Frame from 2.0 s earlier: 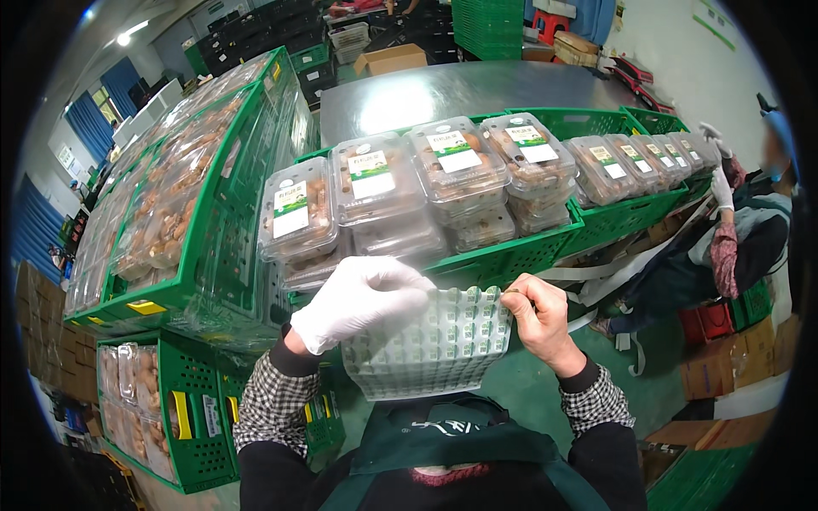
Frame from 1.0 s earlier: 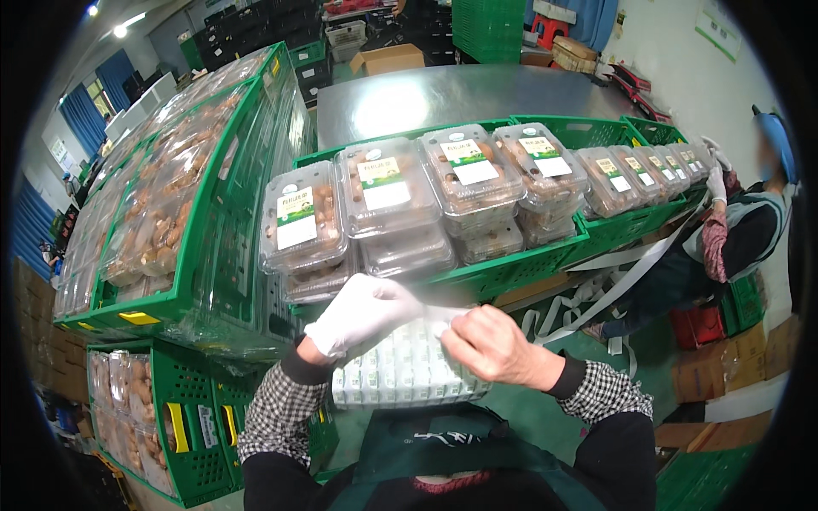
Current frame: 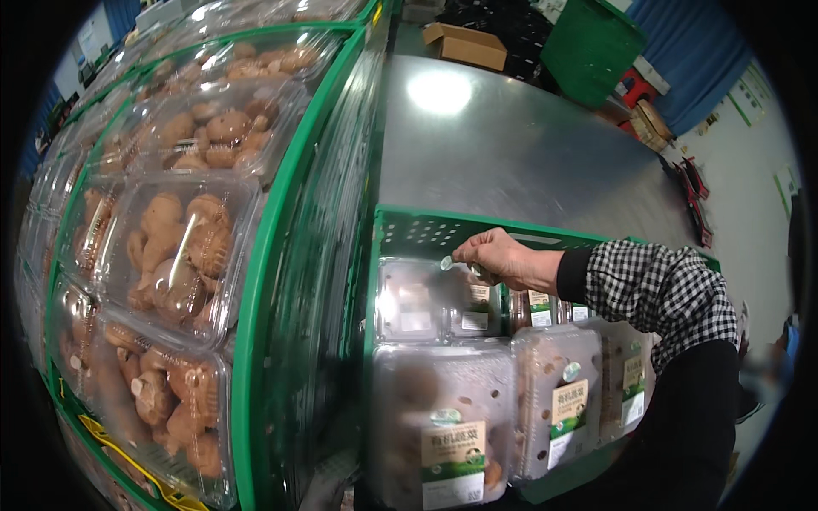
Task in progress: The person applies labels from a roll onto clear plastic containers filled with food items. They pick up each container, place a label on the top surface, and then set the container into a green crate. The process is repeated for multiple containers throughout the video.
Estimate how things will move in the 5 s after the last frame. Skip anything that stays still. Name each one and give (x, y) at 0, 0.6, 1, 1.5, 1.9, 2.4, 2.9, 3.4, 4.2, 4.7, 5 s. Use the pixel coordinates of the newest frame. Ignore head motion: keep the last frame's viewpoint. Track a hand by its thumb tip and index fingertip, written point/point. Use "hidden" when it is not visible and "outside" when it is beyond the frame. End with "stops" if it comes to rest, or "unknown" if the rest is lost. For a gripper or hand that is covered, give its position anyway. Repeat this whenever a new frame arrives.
left hand: (345, 490)/(354, 478) (333, 503)/(340, 488) (331, 496)/(338, 481) (337, 502)/(337, 484) (343, 499)/(341, 491) (348, 489)/(344, 480) (352, 488)/(347, 478) (358, 482)/(351, 473) (370, 482)/(362, 475) (375, 486)/(365, 478) (376, 492)/(367, 486)
right hand: (454, 256)/(457, 263) (427, 294)/(421, 288) (469, 277)/(476, 268) (487, 283)/(479, 281) (535, 260)/(524, 257) (536, 275)/(528, 268) (537, 286)/(524, 281) (568, 262)/(566, 261) (558, 274)/(554, 264) stops

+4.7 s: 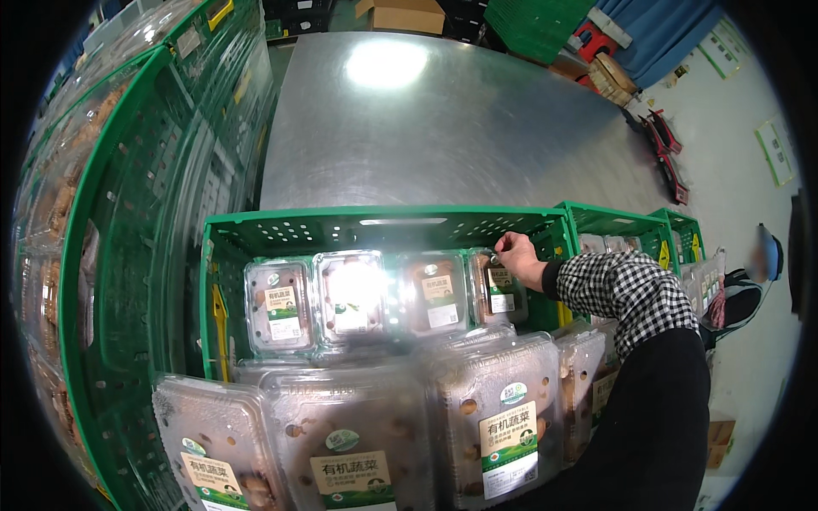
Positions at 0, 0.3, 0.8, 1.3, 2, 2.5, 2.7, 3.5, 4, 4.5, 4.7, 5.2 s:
sheet of small green stickers: hidden hidden hidden outside (614, 469) (650, 421) (655, 408) (682, 388) (672, 403) (677, 401) (673, 404) (665, 413)
left hand: (284, 507)/(276, 499) outside/(280, 507) (311, 498)/(307, 499) outside (613, 459)/(623, 436) (648, 418)/(655, 399) (651, 405)/(657, 390) (677, 374)/(675, 370) (674, 379)/(671, 375) (675, 380)/(672, 377) (668, 388)/(667, 384) (659, 398)/(657, 393)
right hand: (499, 258)/(497, 251) (502, 263)/(494, 252) (579, 228)/(579, 226) outside (627, 464)/(627, 464) (656, 424)/(660, 422) (662, 411)/(666, 412) (692, 380)/(696, 369) (680, 389)/(681, 384) (705, 292)/(702, 294) (689, 285)/(689, 289) (684, 292)/(684, 289)

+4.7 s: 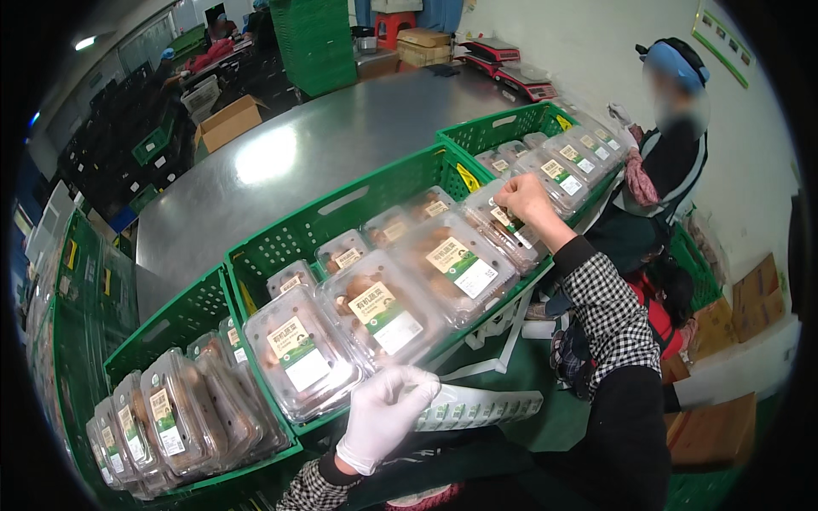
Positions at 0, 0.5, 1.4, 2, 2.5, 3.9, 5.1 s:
sheet of small green stickers: (476, 408) (459, 426) (406, 469) (379, 478) (361, 472) (360, 407) (382, 371)
left hand: (433, 388)/(430, 382) (417, 408)/(413, 400) (373, 451)/(374, 439) (352, 459)/(347, 451) (335, 454)/(329, 448) (342, 393)/(344, 381) (290, 404)/(307, 414)
right hand: (496, 197)/(504, 200) (441, 226)/(444, 220) (374, 281)/(365, 272) (290, 303)/(283, 288) (304, 321)/(280, 312) (354, 386)/(348, 375) (434, 207)/(445, 209)

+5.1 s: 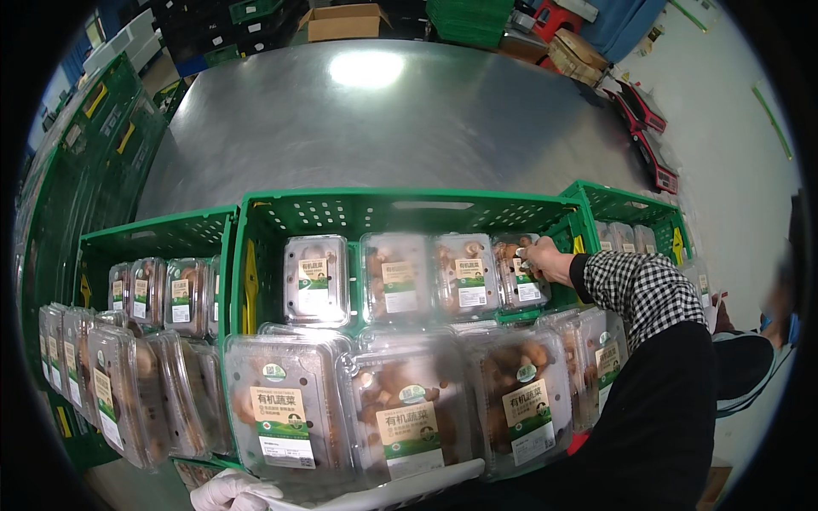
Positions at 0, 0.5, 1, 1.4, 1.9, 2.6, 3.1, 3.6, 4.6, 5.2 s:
sheet of small green stickers: (377, 492) (380, 493) (351, 493) outside outside outside (245, 507) (262, 500) (250, 505) outside
left hand: (257, 492)/(272, 494) (266, 489)/(279, 487) (236, 478)/(248, 473) (193, 474)/(205, 467) outside/(217, 473) (217, 495)/(200, 468) (173, 503)/(160, 493) outside outside outside/(367, 499)
right hand: (518, 247)/(527, 258) (476, 248)/(481, 241) (465, 264)/(472, 268) outside/(418, 507) outside (375, 505)/(369, 509) (410, 232)/(418, 238) (408, 255)/(421, 262) (332, 231)/(333, 226) outside

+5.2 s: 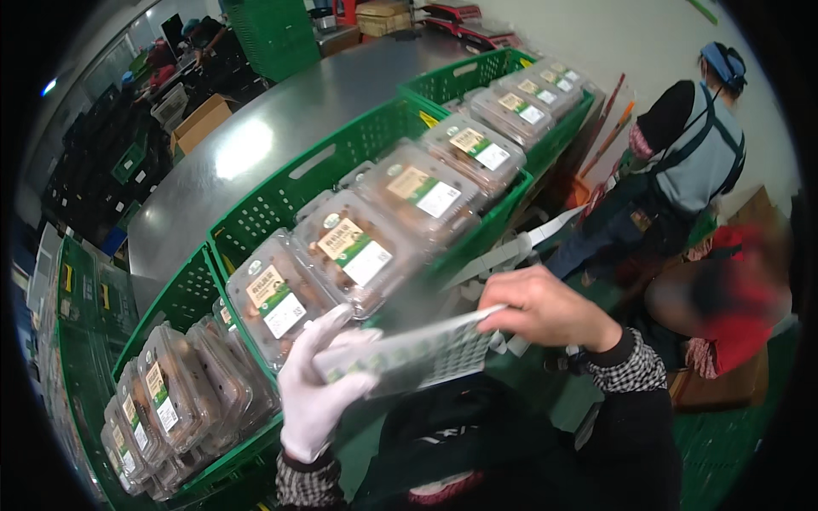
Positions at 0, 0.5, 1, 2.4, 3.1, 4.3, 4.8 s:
sheet of small green stickers: (412, 355) (575, 257) (589, 183) (569, 123) (566, 137) (577, 151) (573, 162)
left hand: (378, 377)/(344, 314) (542, 229)/(524, 203) (557, 167)/(556, 165) (544, 118)/(541, 124) (532, 132)/(529, 138) (543, 157)/(540, 157) (538, 169)/(533, 170)
right hand: (486, 327)/(491, 317) (608, 244)/(606, 243) (613, 178)/(609, 176) (580, 115)/(576, 108) (538, 66)/(541, 63) (513, 88)/(507, 81) (482, 100)/(475, 95)

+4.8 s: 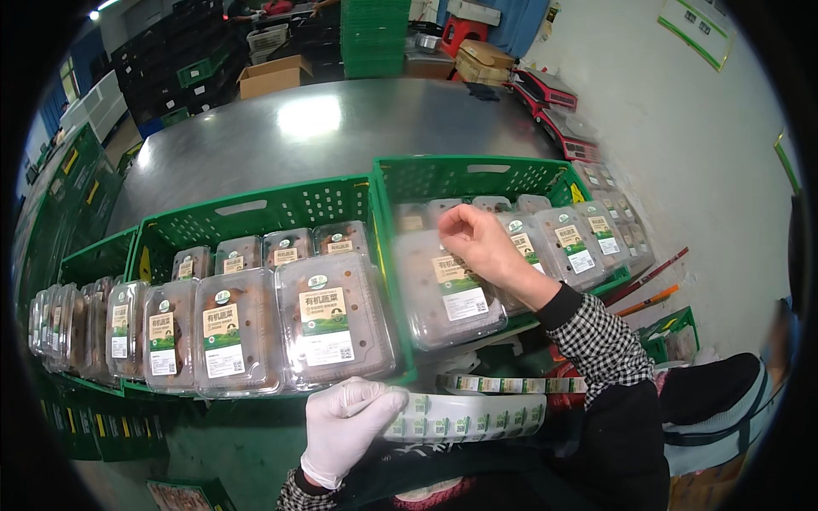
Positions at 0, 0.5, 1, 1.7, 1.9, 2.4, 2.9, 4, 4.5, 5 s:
sheet of small green stickers: (463, 418) (453, 416) (452, 424) (440, 430) (446, 423) (445, 388) (500, 340) (515, 325) (430, 369) (400, 381)
left hand: (398, 400)/(396, 394) (383, 397)/(382, 394) (386, 409)/(386, 401) (369, 412)/(369, 405) (376, 400)/(375, 393) (411, 376)/(412, 363) (450, 326)/(452, 320) (464, 301)/(469, 308) (300, 359)/(286, 348) (312, 408)/(280, 400)
right hand: (445, 241)/(443, 228) (470, 236)/(456, 219) (460, 239)/(456, 216) (496, 233)/(489, 218) (517, 244)/(514, 234) (482, 375)/(486, 370) (531, 311)/(529, 306) (548, 314)/(549, 296) (543, 190)/(548, 192) (534, 217)/(542, 217)

